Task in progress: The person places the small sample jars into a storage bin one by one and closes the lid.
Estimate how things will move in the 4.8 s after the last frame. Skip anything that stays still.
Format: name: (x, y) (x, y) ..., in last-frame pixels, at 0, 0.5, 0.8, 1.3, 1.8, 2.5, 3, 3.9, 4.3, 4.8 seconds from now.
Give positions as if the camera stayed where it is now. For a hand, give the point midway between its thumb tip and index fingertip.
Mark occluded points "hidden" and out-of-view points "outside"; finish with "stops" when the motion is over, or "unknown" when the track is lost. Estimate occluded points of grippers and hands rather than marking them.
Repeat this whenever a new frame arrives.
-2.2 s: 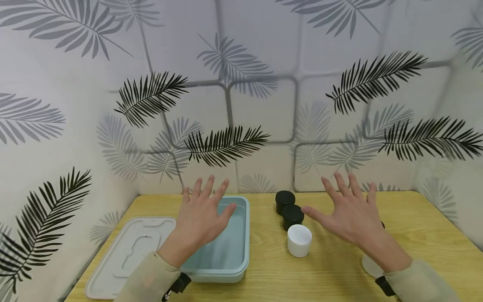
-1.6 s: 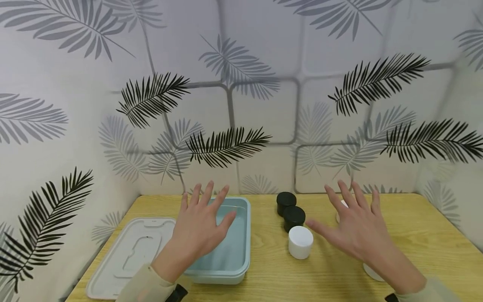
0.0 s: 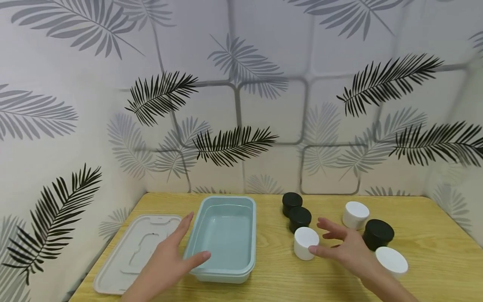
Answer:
small white jar: (306, 243) (306, 243) (306, 243) (305, 244) (306, 243) (294, 233) (260, 207) (219, 208) (217, 211) (217, 216)
left hand: (206, 224) (202, 239) (204, 240) stops
right hand: (309, 225) (304, 229) (303, 231) (302, 231) (300, 232) (290, 222) (258, 199) (219, 198) (218, 201) (217, 207)

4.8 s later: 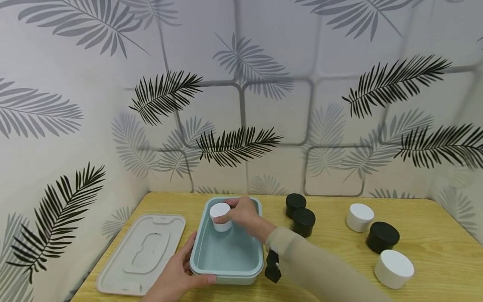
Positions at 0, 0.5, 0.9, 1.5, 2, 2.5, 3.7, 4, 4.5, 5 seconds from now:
small white jar: (394, 268) (394, 268) (394, 268) (394, 268) (394, 268) (394, 268) (398, 268) (398, 268) (396, 267) (378, 257)
right hand: (220, 207) (221, 209) (223, 210) (250, 202) (316, 219) (375, 237) (387, 252) (385, 251) (379, 251) (363, 241)

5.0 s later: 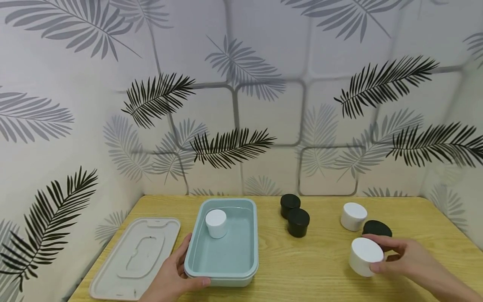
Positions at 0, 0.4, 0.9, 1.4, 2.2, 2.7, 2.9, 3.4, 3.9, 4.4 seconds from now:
small white jar: (366, 256) (334, 238) (287, 222) (239, 218) (212, 228) (211, 234) (211, 236) (212, 238) stops
right hand: (356, 240) (327, 224) (284, 212) (240, 208) (213, 217) (211, 223) (211, 224) (213, 227) (216, 229) (219, 224)

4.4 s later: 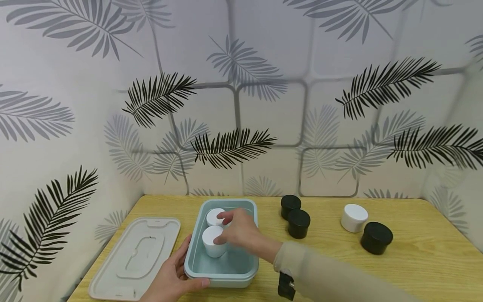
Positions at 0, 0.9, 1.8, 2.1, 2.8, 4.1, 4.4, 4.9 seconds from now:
small black jar: (377, 238) (377, 238) (377, 238) (377, 239) (376, 240) (288, 228) (262, 225) (225, 237)
right hand: (219, 224) (326, 212) (369, 224) (369, 226) (367, 226) (286, 216) (261, 214) (227, 226)

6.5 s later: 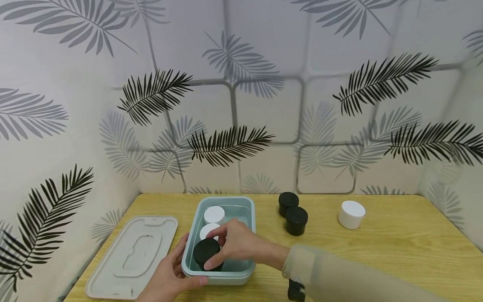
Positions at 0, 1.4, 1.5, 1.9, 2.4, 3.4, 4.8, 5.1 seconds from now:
small white jar: (351, 215) (351, 215) (351, 215) (351, 215) (351, 215) (350, 215) (341, 211) (327, 205)
right hand: (209, 245) (212, 240) (215, 234) (253, 215) (315, 206) (344, 204) (335, 200) (322, 195)

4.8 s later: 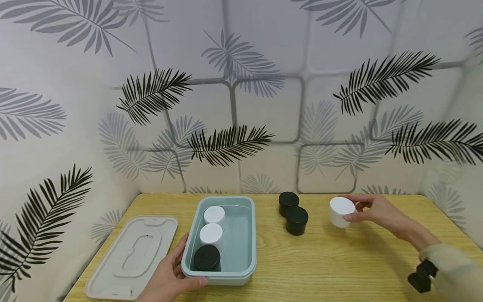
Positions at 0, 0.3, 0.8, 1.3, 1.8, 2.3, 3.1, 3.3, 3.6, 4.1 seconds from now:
small white jar: (342, 211) (328, 205) (292, 199) (258, 197) (242, 202) (236, 207) (235, 214) stops
right hand: (336, 200) (323, 195) (291, 189) (260, 189) (243, 194) (237, 199) (237, 204) stops

